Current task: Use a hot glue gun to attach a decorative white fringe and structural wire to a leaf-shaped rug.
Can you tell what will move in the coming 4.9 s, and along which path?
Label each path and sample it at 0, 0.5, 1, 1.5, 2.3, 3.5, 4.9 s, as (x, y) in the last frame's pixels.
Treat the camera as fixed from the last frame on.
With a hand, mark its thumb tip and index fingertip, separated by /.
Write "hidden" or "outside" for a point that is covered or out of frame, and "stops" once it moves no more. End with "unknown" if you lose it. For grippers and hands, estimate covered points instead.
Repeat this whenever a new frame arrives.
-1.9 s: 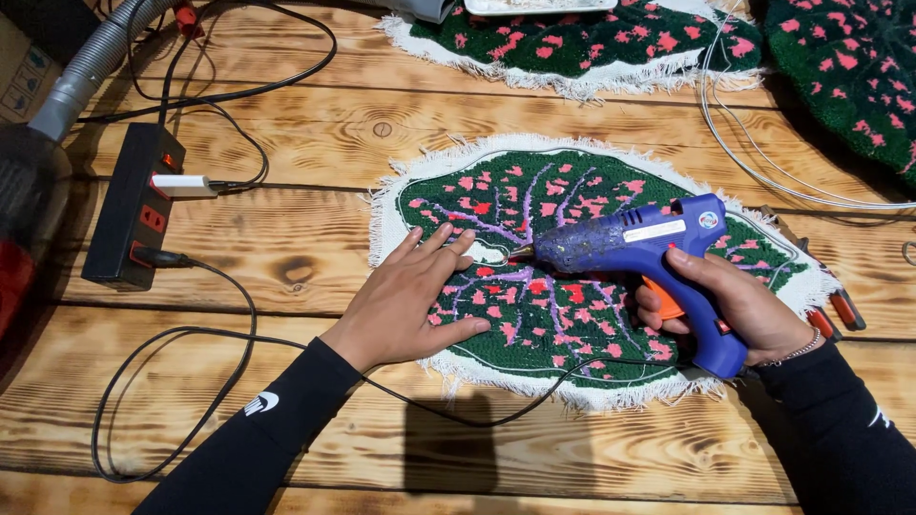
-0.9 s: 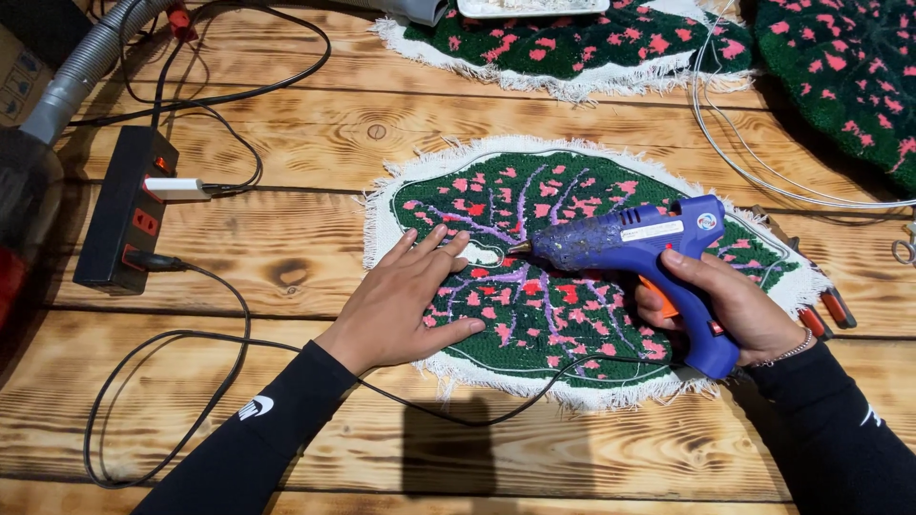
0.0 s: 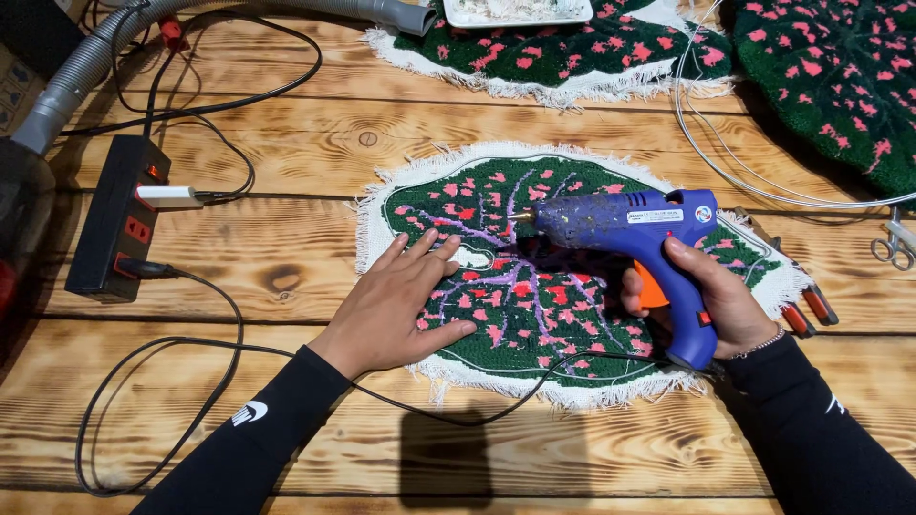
blue hot glue gun: (638, 229) (635, 246) (622, 250) (603, 263) stops
translucent glue stick: hidden hidden hidden hidden hidden outside (773, 244)
loose coil of thin wire: (801, 89) (801, 89) (801, 89) (801, 89) (801, 89) (843, 102) (806, 123)
left hand: (471, 329)/(450, 241) (469, 329)/(449, 260) (463, 328)/(448, 255) (464, 325)/(449, 250) (464, 323)/(450, 241) stops
right hand: (670, 240)/(632, 269) (647, 271)/(608, 265) (630, 278)/(607, 278) (702, 238)/(697, 271) outside outside (695, 244)/(678, 238)

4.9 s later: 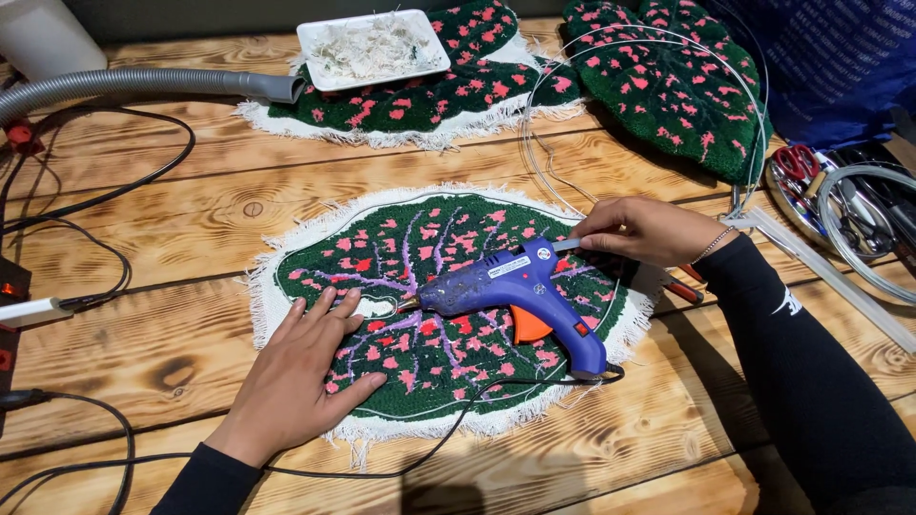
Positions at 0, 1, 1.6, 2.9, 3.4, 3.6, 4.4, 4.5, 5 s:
blue hot glue gun: (508, 283) (511, 292) stops
translucent glue stick: (651, 233) (669, 253) (668, 285) (681, 279) (608, 266) (624, 280) stops
loose coil of thin wire: (644, 132) (644, 132) (644, 132) (644, 132) (644, 132) (644, 132) (685, 84) (686, 56) (611, 62)
right hand: (586, 247)/(572, 244) (595, 265)/(580, 255) (600, 279)/(590, 286) (591, 271)/(580, 253) (573, 208)/(571, 190) (653, 202)/(662, 178) (828, 97)/(812, 93) (823, 87)/(812, 83) (711, 87)/(706, 95)

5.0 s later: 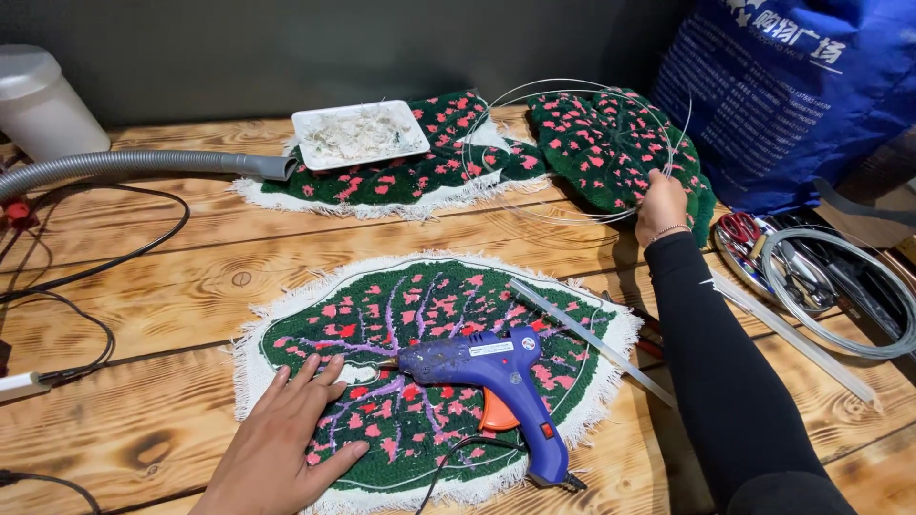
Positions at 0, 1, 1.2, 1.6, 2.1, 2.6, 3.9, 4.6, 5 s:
blue hot glue gun: (488, 363) (488, 363) (488, 363) (488, 363) (495, 359) (501, 341) (495, 311) (524, 322) (519, 328)
translucent glue stick: (591, 340) (556, 300) (500, 275) (466, 300) (455, 307) stops
right hand: (656, 170)/(653, 177) (553, 314)/(547, 294) (495, 285)/(484, 269) (502, 325)/(508, 295) (519, 416)/(521, 307) (538, 384)/(527, 372) (514, 358)/(497, 336) (538, 326)/(532, 368) (534, 340)/(503, 345)

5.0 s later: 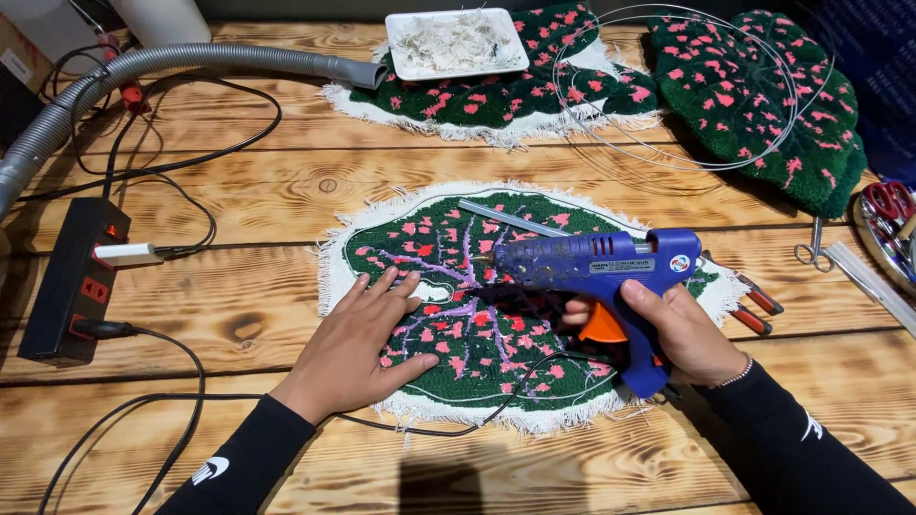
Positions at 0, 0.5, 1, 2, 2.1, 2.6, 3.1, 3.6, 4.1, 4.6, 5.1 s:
blue hot glue gun: (610, 269) (611, 271) (607, 269) (604, 267) (602, 266) (600, 266) (606, 259) (587, 275) (575, 283) stops
right hand: (625, 283)/(587, 285) (626, 286)/(594, 292) (624, 286)/(593, 293) (620, 279)/(584, 299) (620, 279)/(588, 302) (614, 278)/(581, 292) (624, 266)/(592, 290) (602, 286)/(595, 320) (585, 295)/(570, 320) (585, 293)/(590, 332) (584, 292)/(580, 325)

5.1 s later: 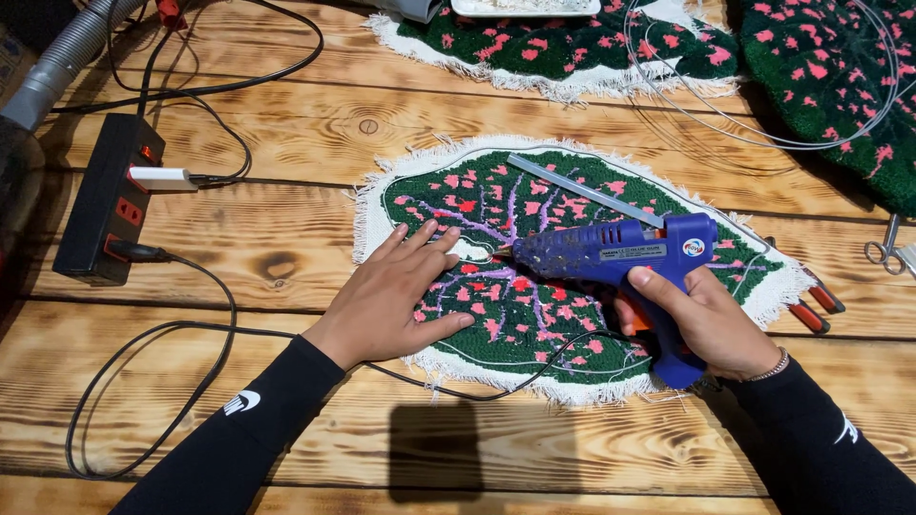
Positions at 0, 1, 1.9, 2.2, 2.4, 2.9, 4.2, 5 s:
blue hot glue gun: (624, 257) (638, 248) (645, 230) (648, 229) (645, 234) (636, 237) stops
right hand: (638, 271)/(627, 305) (650, 259)/(638, 293) (668, 239)/(635, 269) (670, 236)/(627, 265) (664, 242)/(638, 282) (653, 242)/(621, 280) (654, 248)/(619, 284) (651, 250)/(629, 294)

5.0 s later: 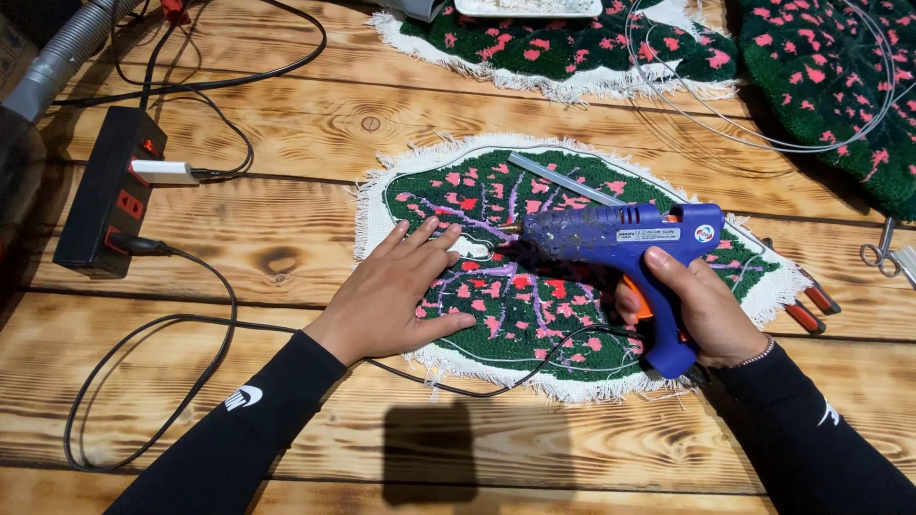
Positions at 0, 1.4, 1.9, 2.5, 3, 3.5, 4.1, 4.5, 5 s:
right hand: (651, 249)/(628, 293) (659, 242)/(616, 264) stops

